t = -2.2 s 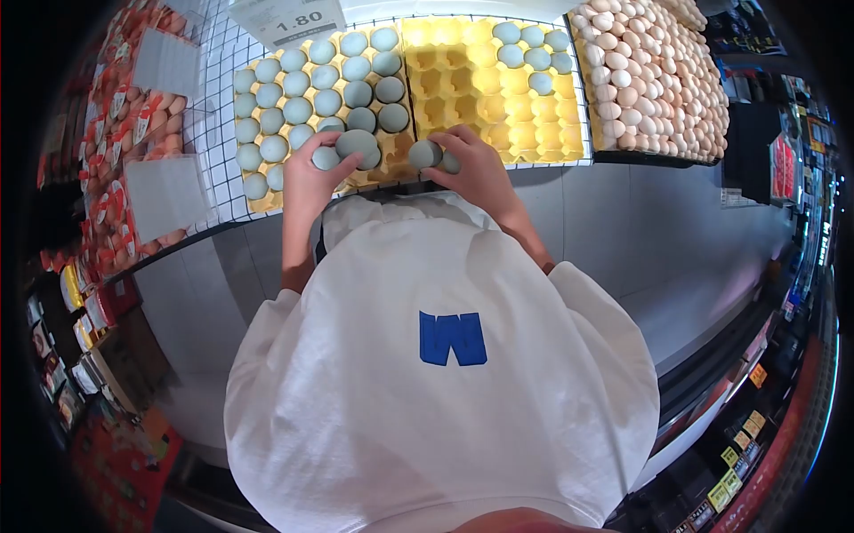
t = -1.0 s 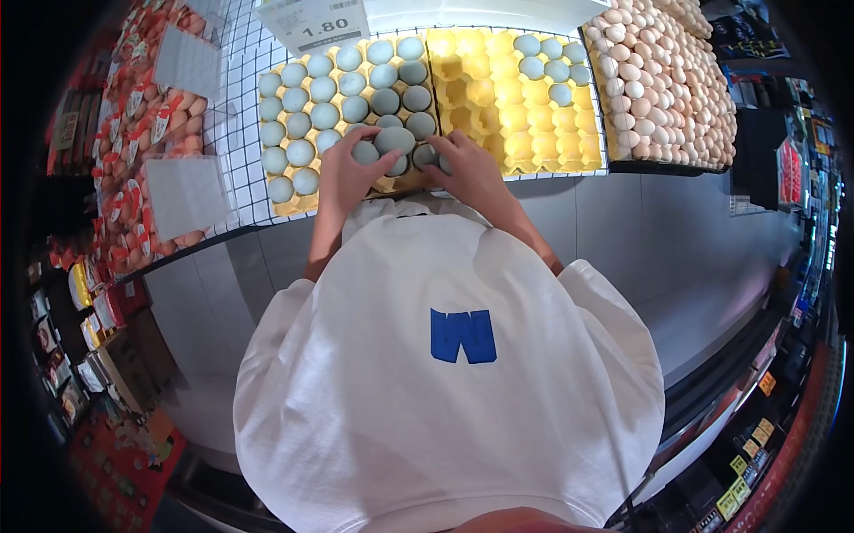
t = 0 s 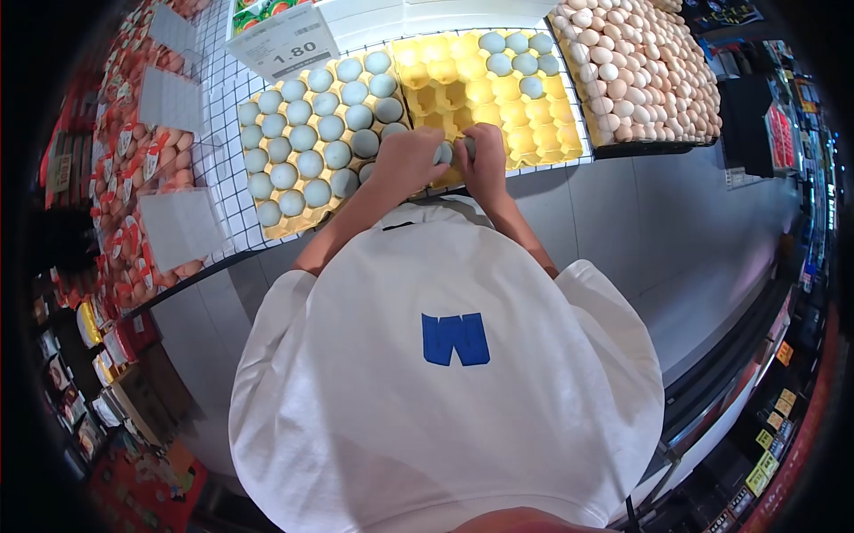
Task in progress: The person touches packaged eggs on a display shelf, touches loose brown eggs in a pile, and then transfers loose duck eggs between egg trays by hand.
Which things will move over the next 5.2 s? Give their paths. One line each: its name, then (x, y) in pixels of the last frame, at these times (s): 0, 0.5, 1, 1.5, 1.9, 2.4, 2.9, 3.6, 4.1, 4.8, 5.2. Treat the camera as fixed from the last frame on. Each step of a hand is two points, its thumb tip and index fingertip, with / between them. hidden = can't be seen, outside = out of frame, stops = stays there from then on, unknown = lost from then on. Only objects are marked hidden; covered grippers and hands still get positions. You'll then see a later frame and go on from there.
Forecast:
pale blue duck egg: (402, 153) (414, 148) (425, 142) (409, 165) (408, 166) (420, 125) (432, 127) hidden hidden hidden hidden
pale blue duck egg: (468, 148) (465, 148) (462, 148) (462, 119) (455, 121) (455, 122) (456, 122) hidden hidden hidden hidden
left hand: (443, 166)/(433, 147) (443, 164)/(436, 142) (433, 120)/(427, 113) (415, 166)/(416, 144) (405, 179)/(410, 155) (424, 137)/(415, 116) (433, 136)/(427, 118) (468, 147)/(470, 117) stops
right hand: (455, 143)/(466, 131) (453, 144)/(460, 134) (447, 153)/(458, 131) (449, 134)/(463, 103) (451, 132)/(456, 108) (451, 137)/(458, 114) (451, 137)/(462, 117) (477, 130)/(474, 116) stops

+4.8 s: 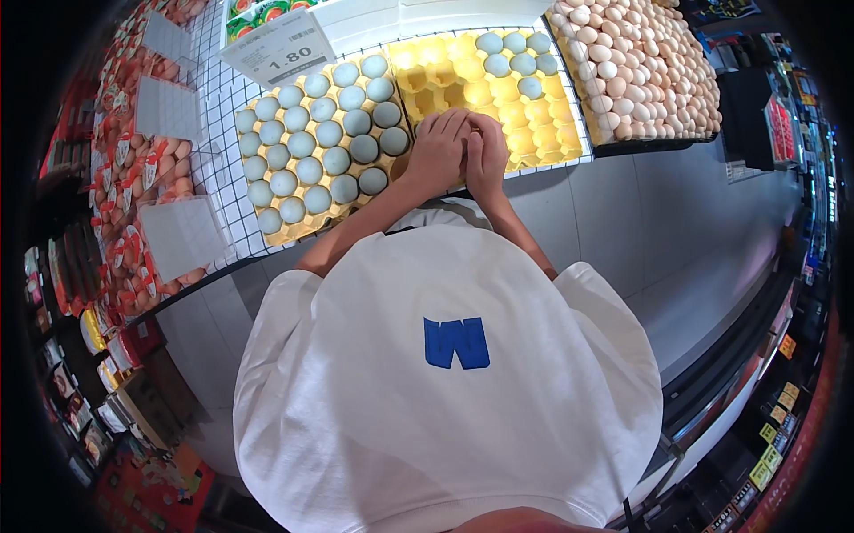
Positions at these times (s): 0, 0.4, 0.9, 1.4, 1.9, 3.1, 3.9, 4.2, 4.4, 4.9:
pale blue duck egg: (530, 87) (530, 87) (530, 87) (530, 87) (530, 87) (529, 86) (531, 88) (537, 87) (548, 93) (555, 94)
left hand: (468, 146)/(470, 122) (467, 145)/(470, 122) (465, 146)/(470, 119) (464, 146)/(469, 119) (463, 147)/(469, 119) (479, 152)/(473, 121) (481, 147)/(477, 123) (492, 120)/(484, 99) (511, 84)/(503, 64) (506, 72)/(491, 55)
right hand: (472, 133)/(472, 118) (471, 134)/(472, 118) (468, 136)/(471, 118) (467, 135)/(470, 117) (467, 135)/(469, 117) (522, 92)/(533, 79) (527, 91)/(540, 79) (539, 89)/(547, 74) (553, 94)/(555, 79) (569, 90)/(558, 79)

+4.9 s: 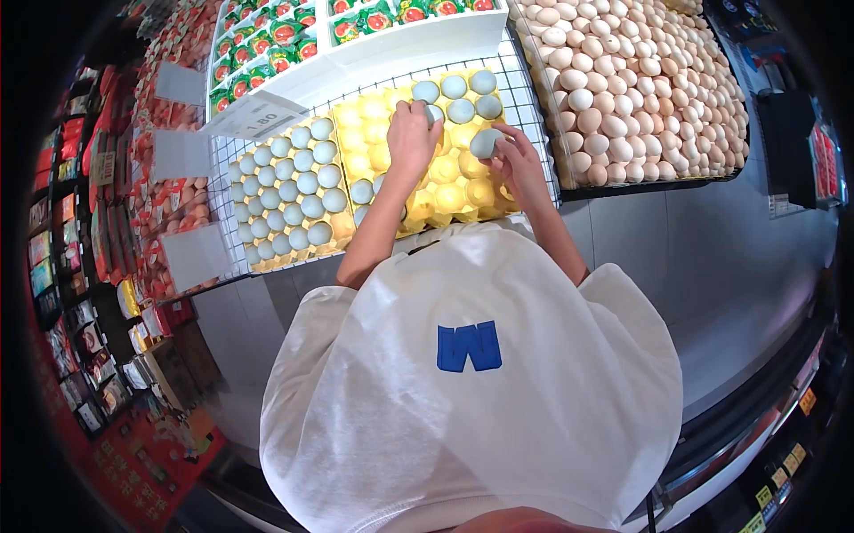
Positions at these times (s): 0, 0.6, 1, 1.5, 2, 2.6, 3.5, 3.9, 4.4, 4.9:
pale blue duck egg: (487, 144) (468, 163) stops
pale blue duck egg: (432, 116) (440, 168) stops
pale blue duck egg: (460, 111) (460, 111) (460, 111) (460, 110) (463, 110) (439, 158) (449, 196) stops
pale blue duck egg: (488, 107) (488, 107) (488, 107) (485, 104) (487, 105) (484, 150) (477, 193) stops
left hand: (439, 123)/(423, 106) (445, 179)/(437, 156) (447, 184)/(443, 161) (456, 131)/(447, 113) (470, 117)/(456, 100) (442, 163)/(426, 148) (452, 202)/(443, 182) (428, 106)/(420, 86) (430, 101)/(426, 81) (431, 99)/(423, 80)
right hand: (498, 140)/(491, 126) (467, 174)/(467, 151) (472, 166)/(472, 148) (483, 118)/(485, 95) (483, 117)/(486, 93) (486, 160)/(486, 132) (475, 184)/(476, 166) (480, 95)/(478, 73) stops

